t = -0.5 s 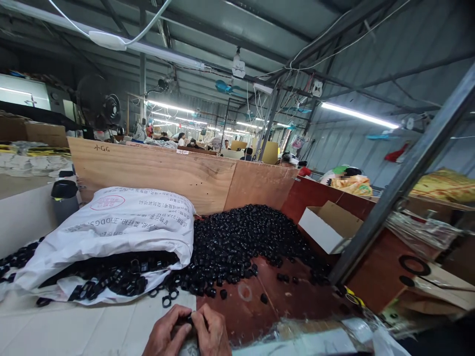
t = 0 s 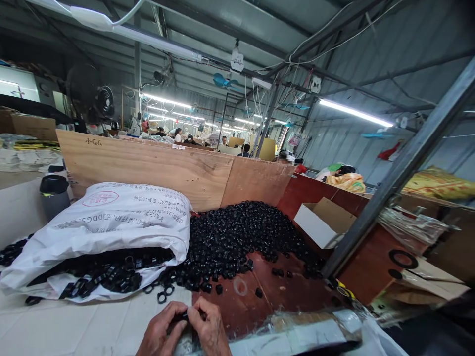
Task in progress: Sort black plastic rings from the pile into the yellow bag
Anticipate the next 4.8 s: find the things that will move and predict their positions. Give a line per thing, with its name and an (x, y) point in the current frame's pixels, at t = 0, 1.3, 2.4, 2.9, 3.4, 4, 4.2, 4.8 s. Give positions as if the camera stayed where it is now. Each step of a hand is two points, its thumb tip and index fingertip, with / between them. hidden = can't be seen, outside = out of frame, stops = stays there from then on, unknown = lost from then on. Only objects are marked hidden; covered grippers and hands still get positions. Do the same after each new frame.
right hand: (188, 306)/(193, 322) (194, 317)/(193, 304) (194, 316)/(193, 311) (195, 312)/(194, 310) (192, 308)/(190, 318) (191, 316)/(190, 323) (191, 315)/(190, 320) (189, 311)/(191, 324)

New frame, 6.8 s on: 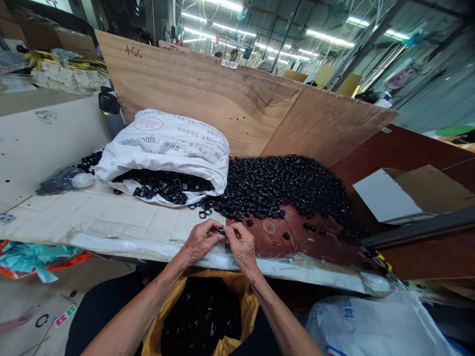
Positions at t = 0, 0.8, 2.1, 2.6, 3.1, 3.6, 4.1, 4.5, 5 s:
black plastic ring: (222, 230) (222, 230) (224, 233) (224, 232) (220, 245) (224, 260) (223, 273) hidden hidden
left hand: (222, 237)/(223, 230) (222, 236)/(223, 229) (223, 237)/(225, 231) (223, 238)/(224, 230) (221, 251)/(221, 244) (223, 266)/(225, 259) (217, 281)/(226, 274) (207, 230)/(204, 210) (217, 236)/(221, 213)
right hand: (227, 228)/(228, 235) (227, 230)/(225, 229) (232, 232)/(227, 239) (228, 235)/(227, 233) (227, 248)/(225, 250) (230, 260)/(227, 263) (227, 270)/(224, 280) (251, 237)/(254, 223) (235, 228)/(233, 214)

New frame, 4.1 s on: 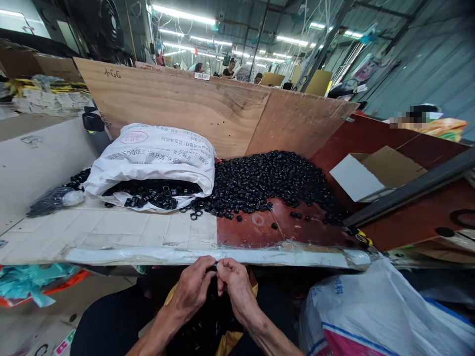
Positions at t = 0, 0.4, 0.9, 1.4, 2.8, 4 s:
black plastic ring: hidden hidden hidden (195, 228) (208, 230) (201, 231)
left hand: (210, 275)/(218, 267) (199, 230)/(194, 212) (209, 235)/(211, 213) (196, 231)/(198, 225) (206, 236)/(208, 229) (201, 237)/(202, 233)
right hand: (217, 264)/(217, 274) (240, 232)/(243, 219) (226, 226)/(223, 213) (226, 230)/(224, 229) (211, 234)/(210, 231) (203, 228)/(203, 232)

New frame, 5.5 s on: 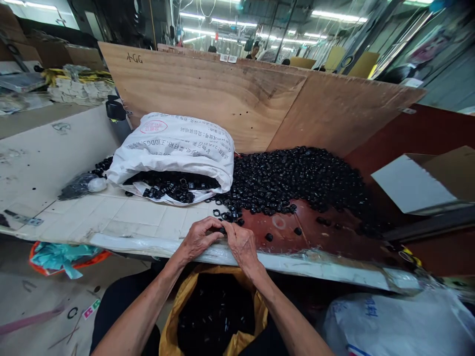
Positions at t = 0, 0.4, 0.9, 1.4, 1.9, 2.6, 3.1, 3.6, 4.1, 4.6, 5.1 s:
black plastic ring: (222, 230) (221, 228) (221, 228) (223, 227) (224, 232) (223, 267) (226, 275) hidden hidden hidden hidden
black plastic ring: hidden hidden hidden hidden hidden hidden hidden hidden hidden (222, 229) (232, 231)
left hand: (221, 234)/(223, 230) (222, 233)/(224, 228) (222, 233)/(222, 229) (221, 233)/(222, 228) (223, 237)/(224, 233) (223, 274)/(224, 267) (225, 283)/(227, 275) (220, 303)/(236, 299) (227, 277)/(228, 271) (227, 231)/(226, 233) (230, 235)/(231, 227)
right hand: (227, 225)/(221, 229) (226, 227)/(224, 228) (224, 227)/(226, 231) (227, 230)/(225, 233) (228, 236)/(226, 234) (228, 269)/(227, 273) (231, 277)/(229, 280) (227, 287)/(233, 296) (257, 268)/(256, 269) (256, 237)/(254, 233) (236, 235)/(235, 230)

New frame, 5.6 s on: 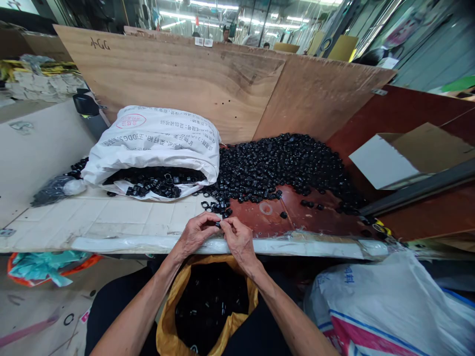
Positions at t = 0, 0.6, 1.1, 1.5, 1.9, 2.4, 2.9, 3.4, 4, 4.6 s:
black plastic ring: (218, 224) (217, 225) (218, 223) (219, 223) (219, 223) (216, 222) (217, 224) (218, 222) (218, 225) (216, 243)
left hand: (219, 229)/(221, 223) (219, 227)/(220, 222) (218, 227)/(219, 221) (218, 226)/(219, 220) (218, 228)/(219, 221) (218, 227)/(218, 221) (218, 227)/(218, 222) (217, 227)/(218, 221) (218, 230)/(220, 226) (215, 248)/(218, 243)
right hand: (223, 222)/(221, 226) (222, 224)/(216, 228) (224, 225)/(220, 221) (222, 228)/(222, 223) (223, 225)/(221, 223) (222, 224)/(219, 222) (220, 221)/(221, 222) (223, 225)/(220, 226) (221, 227)/(220, 228) (218, 247)/(221, 246)

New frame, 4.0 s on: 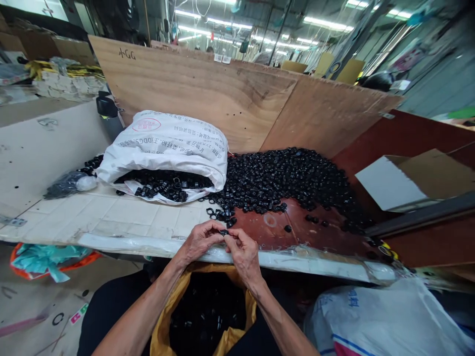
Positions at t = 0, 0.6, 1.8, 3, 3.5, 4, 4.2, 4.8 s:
black plastic ring: (223, 232) (221, 251) hidden hidden hidden hidden hidden hidden
black plastic ring: hidden hidden (219, 228) (221, 227) (218, 226) (220, 227) (222, 227) (221, 255)
left hand: (224, 238)/(226, 233) (220, 256)/(223, 252) (217, 232)/(218, 224) (219, 234)/(224, 228) (218, 233)/(221, 228) (218, 231)/(219, 226) (218, 232)/(221, 226) (221, 261)/(222, 254)
right hand: (227, 235)/(226, 236) (223, 255)/(226, 255) (224, 230)/(220, 226) (223, 229)/(221, 231) (223, 227)/(222, 234) (222, 231)/(222, 236) (224, 232)/(223, 231) (227, 256)/(225, 257)

